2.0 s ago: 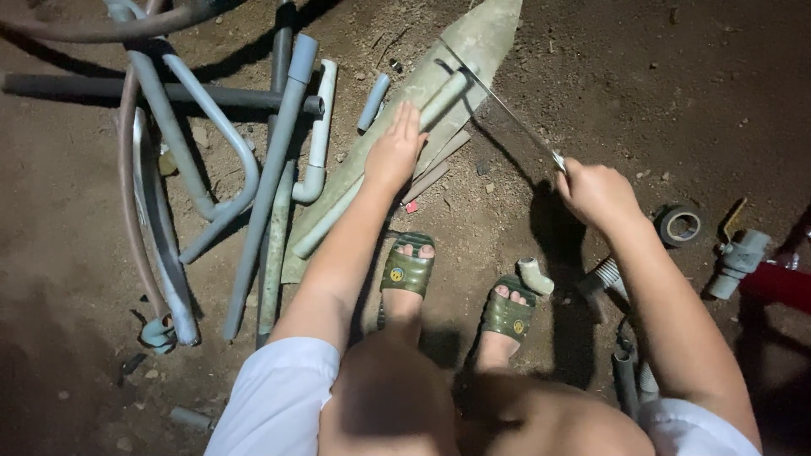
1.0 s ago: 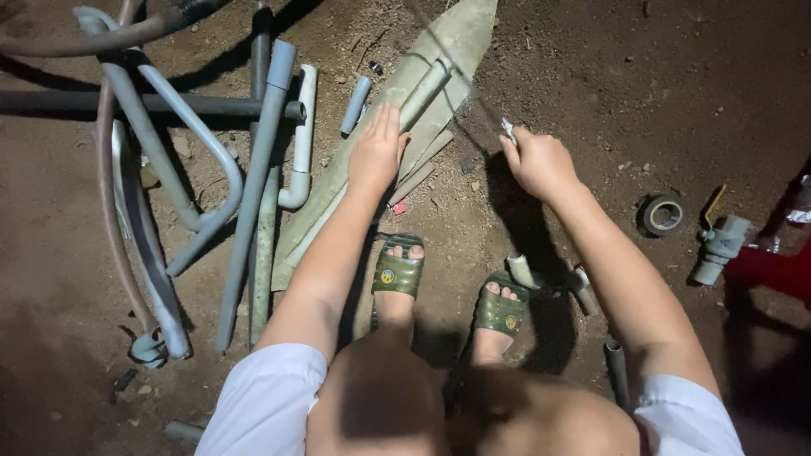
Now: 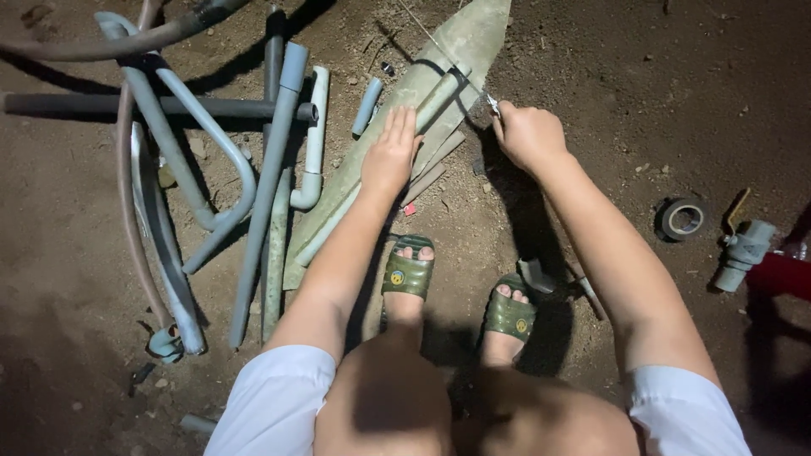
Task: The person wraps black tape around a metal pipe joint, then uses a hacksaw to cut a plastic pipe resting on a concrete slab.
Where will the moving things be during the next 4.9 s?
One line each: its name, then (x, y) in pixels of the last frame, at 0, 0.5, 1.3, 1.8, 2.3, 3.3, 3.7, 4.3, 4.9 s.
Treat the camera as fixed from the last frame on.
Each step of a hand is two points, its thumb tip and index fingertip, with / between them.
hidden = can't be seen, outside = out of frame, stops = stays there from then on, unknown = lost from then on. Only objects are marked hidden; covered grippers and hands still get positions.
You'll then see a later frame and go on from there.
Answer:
hacksaw: (451, 62) (475, 81) (463, 73) (505, 115) (460, 68) (491, 104) (495, 109) (471, 90) (481, 109)
right hand: (497, 121)/(506, 121) (518, 150)/(527, 146) (501, 136)/(511, 135) (560, 190)/(566, 186) (500, 137)/(508, 138) (541, 172)/(552, 178) (546, 176)/(555, 181) (505, 157)/(516, 159) (516, 175)/(524, 178)

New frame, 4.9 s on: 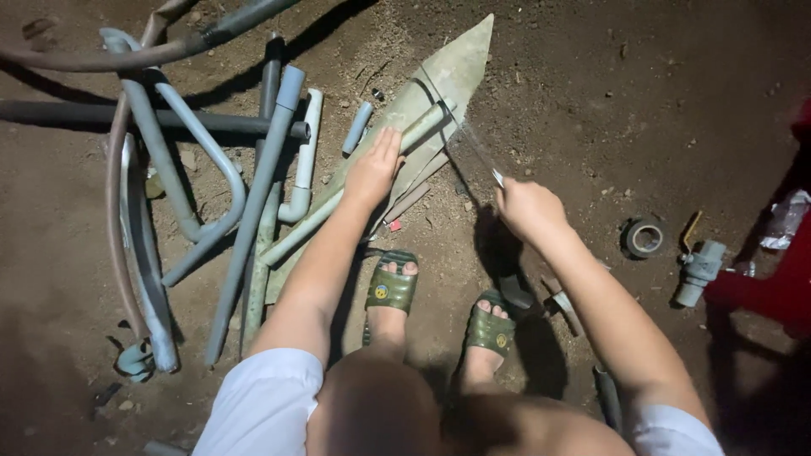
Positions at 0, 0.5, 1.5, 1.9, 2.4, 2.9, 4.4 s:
hacksaw: (464, 132) (477, 144) (489, 163) (457, 124) (437, 87) (442, 105) (480, 143)
right hand: (496, 192)/(504, 196) (515, 215)/(523, 219) (523, 232)/(532, 238) (495, 182)/(504, 188) (469, 149)/(480, 154) (476, 169)/(486, 169) (523, 212)/(530, 211)

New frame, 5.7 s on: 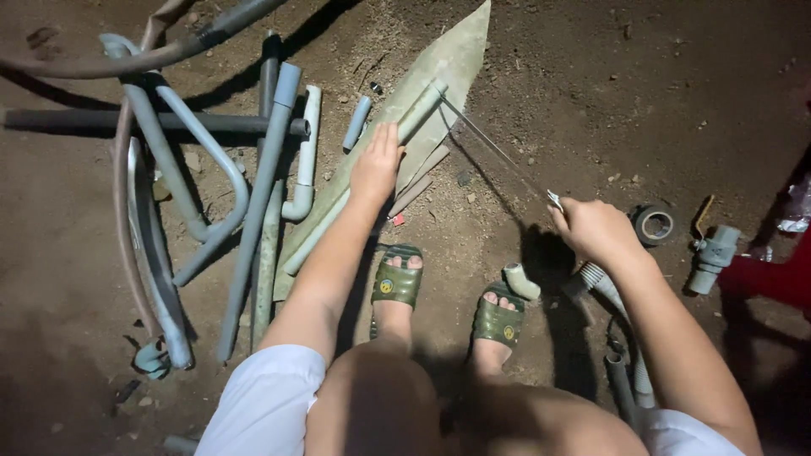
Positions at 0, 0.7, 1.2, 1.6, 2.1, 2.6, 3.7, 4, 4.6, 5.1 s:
hacksaw: (502, 152) (437, 84) (436, 78) (440, 85) (486, 141) (448, 98) (483, 142) (449, 98) (464, 129) (450, 105)
right hand: (554, 214)/(564, 220) (473, 148)/(484, 151) (473, 140)/(483, 144) (476, 151)/(484, 153) (531, 208)/(538, 211) (484, 157)/(494, 163) (525, 211)/(534, 219) (485, 152)/(494, 161) (501, 192)/(510, 199) (491, 164)/(499, 170)

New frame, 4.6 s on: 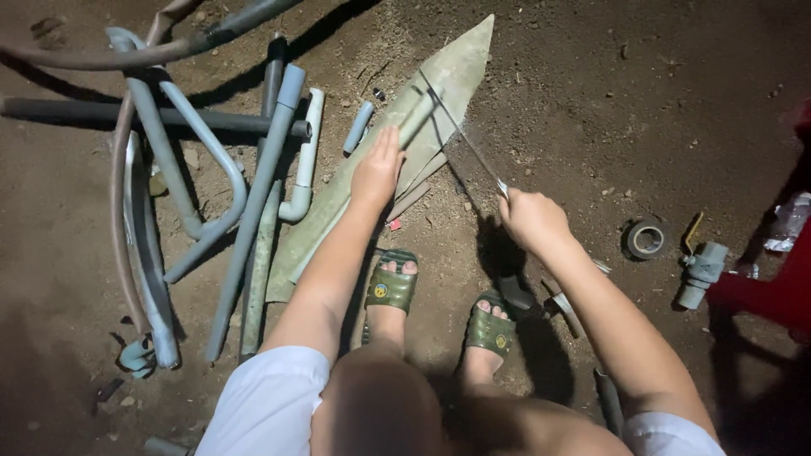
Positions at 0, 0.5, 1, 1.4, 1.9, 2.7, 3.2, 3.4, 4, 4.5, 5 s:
hacksaw: (466, 138) (453, 114) (469, 135) (476, 140) (467, 128) (470, 134) (529, 179) (503, 141) (443, 96) (453, 110) (476, 138)
right hand: (501, 201)/(509, 209) (491, 173)/(499, 180) (505, 203)/(515, 207) (515, 205)/(522, 213) (501, 193)/(511, 201) (502, 197)/(513, 206) (553, 243)/(559, 251) (528, 215)/(536, 217) (472, 153)/(483, 161) (485, 165)/(495, 172) (515, 196)/(522, 203)

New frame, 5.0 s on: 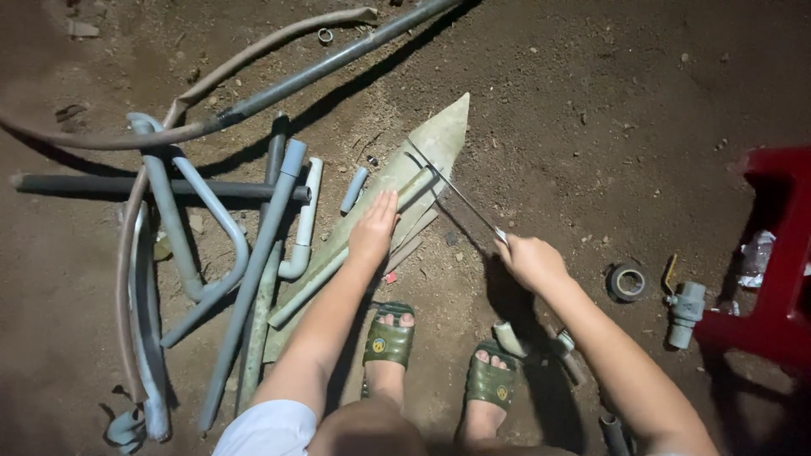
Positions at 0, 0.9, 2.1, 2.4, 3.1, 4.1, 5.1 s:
hacksaw: (461, 195) (459, 194) (438, 170) (475, 217) (436, 167) (430, 164) (430, 160)
right hand: (501, 246)/(509, 252) (496, 246)/(504, 254) (469, 220)/(479, 226) (513, 275)/(522, 284) (469, 215)/(478, 224) (458, 213)/(467, 220) (460, 210)/(469, 216)

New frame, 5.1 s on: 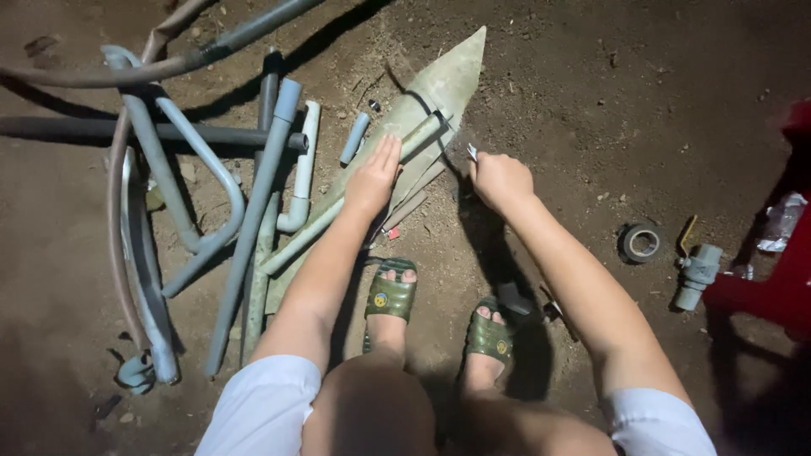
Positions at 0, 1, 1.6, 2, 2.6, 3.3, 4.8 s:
hacksaw: (438, 108) (448, 122) (465, 137) (460, 139) (435, 104) (474, 159) (442, 115)
right hand: (470, 164)/(479, 171) (479, 182)/(488, 192) (504, 195)/(515, 208) (499, 195)/(509, 203) (465, 160)/(477, 167) (508, 219)/(521, 226) (471, 170)/(483, 178)

